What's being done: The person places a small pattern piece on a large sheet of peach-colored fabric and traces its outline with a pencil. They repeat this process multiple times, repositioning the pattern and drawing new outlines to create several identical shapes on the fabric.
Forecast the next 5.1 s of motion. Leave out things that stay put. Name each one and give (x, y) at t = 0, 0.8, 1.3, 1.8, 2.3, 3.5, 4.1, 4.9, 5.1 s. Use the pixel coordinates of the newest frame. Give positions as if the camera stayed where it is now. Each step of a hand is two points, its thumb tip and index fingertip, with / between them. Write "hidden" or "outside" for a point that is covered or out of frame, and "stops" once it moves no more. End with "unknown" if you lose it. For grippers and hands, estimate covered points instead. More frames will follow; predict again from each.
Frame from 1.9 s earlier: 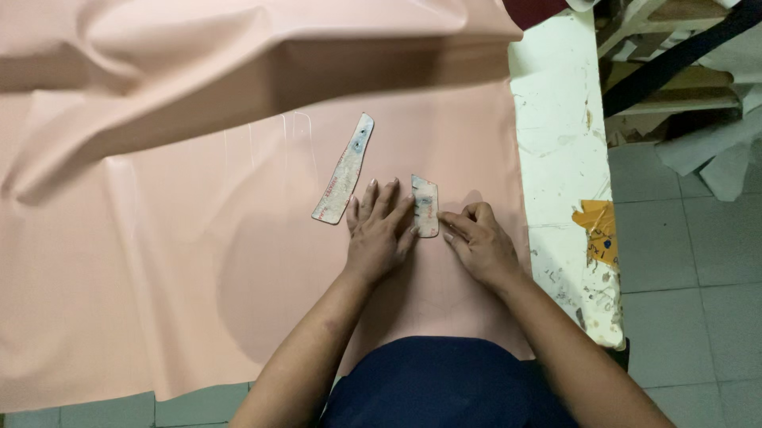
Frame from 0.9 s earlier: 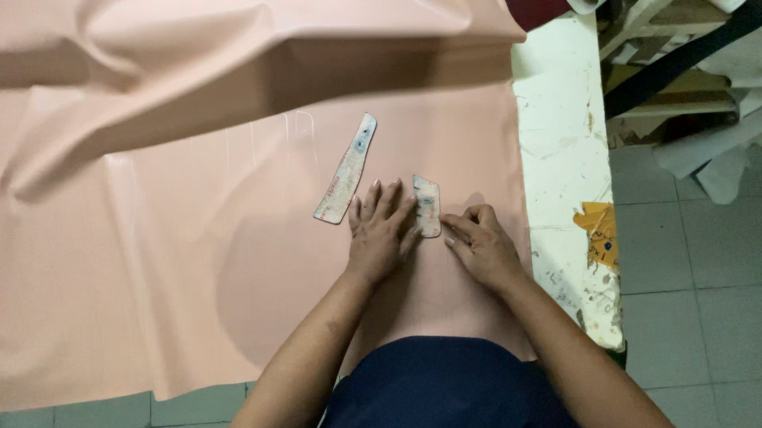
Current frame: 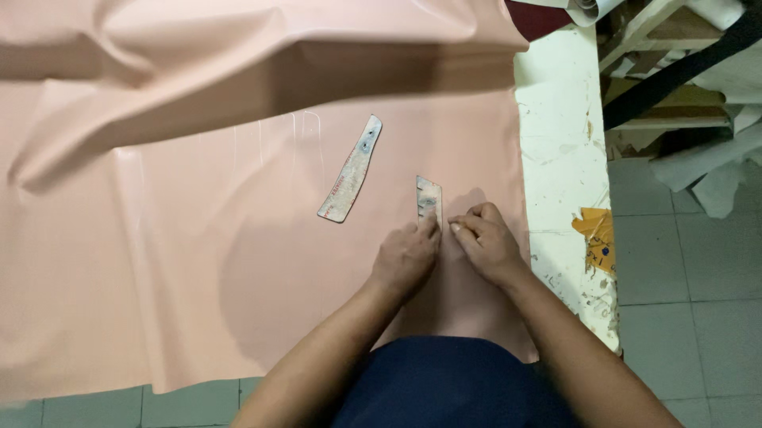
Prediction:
small notched pattern piece: (430, 204) (431, 204) (430, 206) (430, 204) (432, 201) (434, 205) (434, 208) (401, 209) (403, 208)
thin gold marking pencil: (451, 222) (428, 207) (428, 194) (429, 179) (430, 168) (431, 237) (447, 199) (444, 220) hidden
left hand: (431, 243)/(432, 227) (440, 259)/(428, 222) (446, 253)/(430, 220) (444, 251)/(441, 228) (434, 241)/(437, 237) (422, 232)/(423, 227) (424, 232)/(422, 227) (381, 225)/(378, 209) (390, 229)/(386, 205)
right hand: (452, 225)/(450, 216) (431, 211)/(431, 206) (429, 198)/(434, 195) (428, 183)/(431, 180) (430, 171)/(432, 169) (434, 239)/(434, 236) (449, 203)/(447, 201) (442, 225)/(435, 215) (435, 236)/(423, 220)

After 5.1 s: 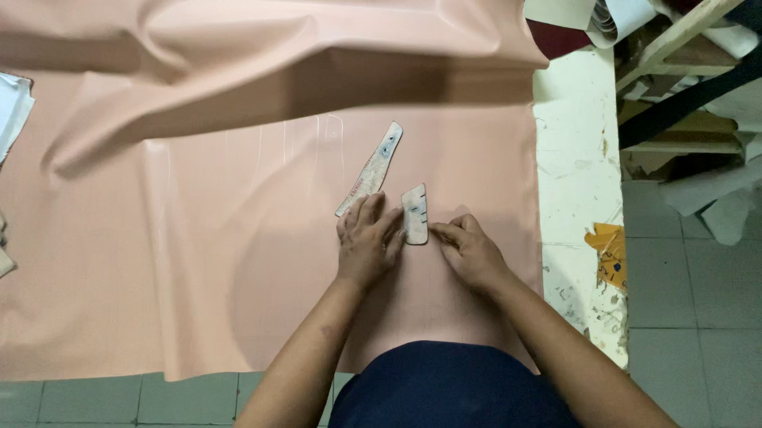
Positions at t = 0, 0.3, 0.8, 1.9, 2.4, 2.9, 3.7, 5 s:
thin gold marking pencil: hidden hidden hidden (446, 217) (407, 218) (415, 182) (436, 188) (438, 219)
left hand: (402, 235)/(399, 211) (401, 234)/(400, 209) (401, 234)/(400, 208) (425, 247)/(420, 226) (435, 263)/(433, 254) (432, 253)/(424, 233) (416, 237)/(425, 236) (412, 232)/(412, 228)
right hand: (445, 245)/(434, 228) (441, 251)/(429, 226) (438, 253)/(427, 225) (443, 220)/(440, 212) (404, 221)/(408, 220) (414, 185)/(415, 182) (435, 190)/(436, 186) (438, 223)/(438, 219)

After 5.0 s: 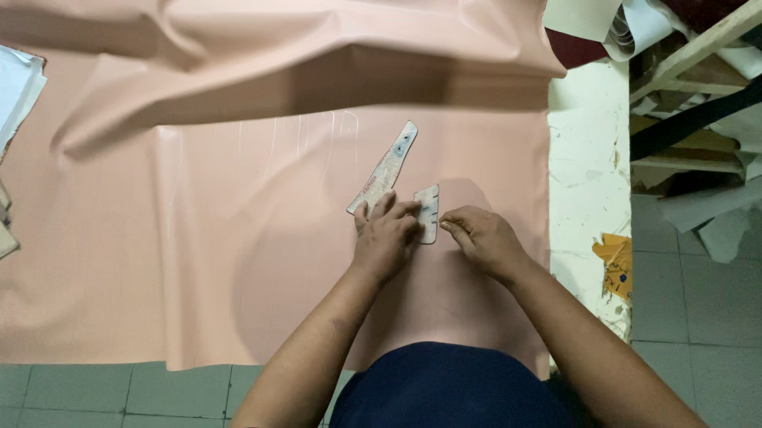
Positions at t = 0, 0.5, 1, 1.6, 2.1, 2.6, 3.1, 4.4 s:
small notched pattern piece: (427, 215) (428, 215) (428, 213) (427, 214) (423, 215) (426, 214) (424, 215) (529, 268)
thin gold marking pencil: (445, 221) (444, 241) (428, 245) (447, 211) (426, 204) (440, 203) hidden hidden
left hand: (418, 233)/(417, 229) (418, 233)/(419, 229) (414, 235)/(419, 230) (416, 242)/(421, 227) (430, 254)/(422, 223) (416, 250)/(418, 238) (402, 238)/(409, 225) (377, 266)/(368, 244)
right hand: (445, 225)/(445, 221) (443, 243)/(444, 240) (427, 248)/(432, 245) (439, 219)/(442, 216) (425, 209)/(428, 205) (439, 207)/(441, 203) (430, 206)/(425, 185) (538, 278)/(538, 273)

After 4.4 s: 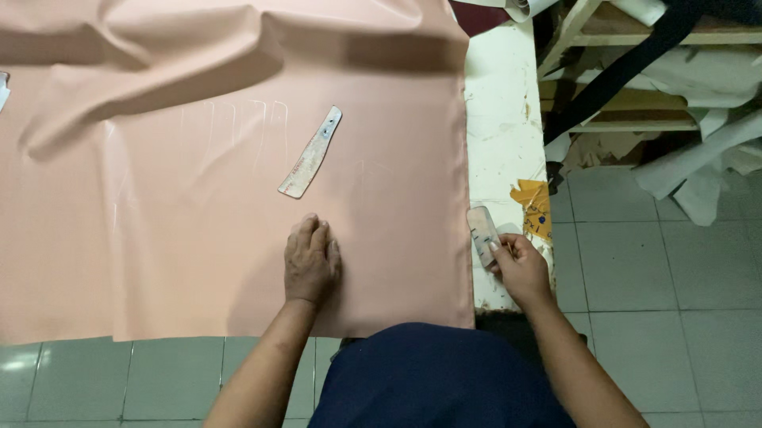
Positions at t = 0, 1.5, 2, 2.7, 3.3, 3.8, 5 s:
small notched pattern piece: (483, 235) (438, 163) stops
left hand: (334, 244)/(324, 225) (420, 181)/(421, 159) (426, 178)/(422, 156) (426, 178)/(422, 156) (429, 179)/(425, 158) (428, 180)/(425, 158) (451, 211)/(446, 191)
right hand: (491, 243)/(493, 240) (453, 180)/(450, 166) (456, 182)/(450, 164) (452, 183)/(451, 165) (452, 187)/(451, 166) (447, 188)/(452, 167) (428, 157)/(432, 160)

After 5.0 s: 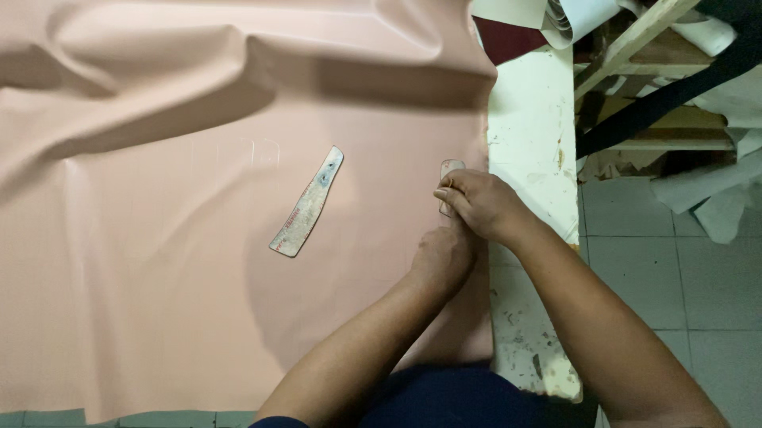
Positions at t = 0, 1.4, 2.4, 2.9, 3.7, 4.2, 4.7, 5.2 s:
small notched pattern piece: (450, 188) (454, 191) (455, 190) (455, 189) (454, 192) (429, 188) (423, 189) (423, 190)
thin gold marking pencil: (439, 190) (478, 180) (478, 219) (459, 216) (487, 200) (484, 212) hidden hidden
left hand: (461, 242)/(456, 219) (449, 235)/(454, 218) (440, 207)/(451, 201) (442, 206)/(445, 196) (439, 212)/(444, 206) (418, 202)/(417, 189) (410, 209)/(408, 181) (410, 211)/(409, 181)
right hand: (439, 193)/(443, 192) (476, 182)/(477, 180) (478, 223)/(479, 218) (457, 220)/(457, 212) (491, 191)/(479, 201) (479, 203)/(464, 196) (450, 224)/(438, 202) (449, 230)/(437, 204)

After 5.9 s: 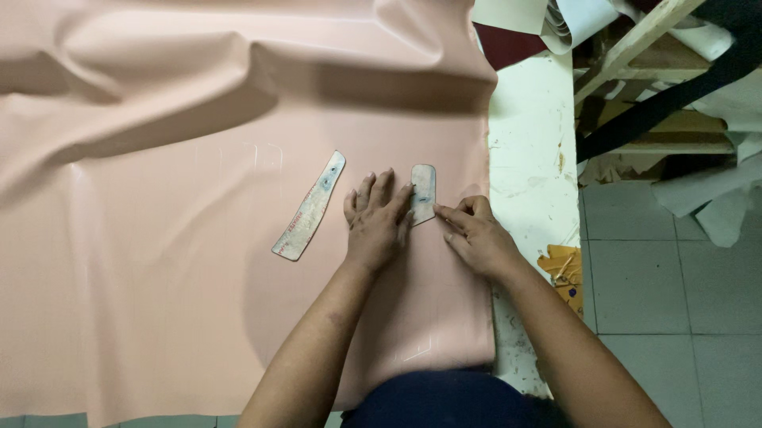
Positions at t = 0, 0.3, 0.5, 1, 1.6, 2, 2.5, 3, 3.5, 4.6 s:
thin gold marking pencil: hidden hidden hidden (418, 201) (420, 191) (421, 176) (418, 166) (440, 153) (449, 204) (439, 152)
left hand: (411, 215)/(410, 185) (413, 214)/(411, 186) (417, 219)/(424, 210) (445, 249)/(434, 222) (446, 243)/(423, 205) (444, 235)/(431, 210) (433, 232)/(435, 221) (419, 222)/(430, 217) (415, 214)/(418, 208) (419, 221)/(427, 201)
right hand: (447, 237)/(438, 208) (446, 238)/(437, 207) (447, 239)/(441, 208) (417, 203)/(420, 205) (418, 194)/(422, 194) (422, 178)/(424, 180) (418, 168)/(422, 168) (439, 154)/(442, 154) (447, 208)/(451, 205) (434, 155)/(436, 153)

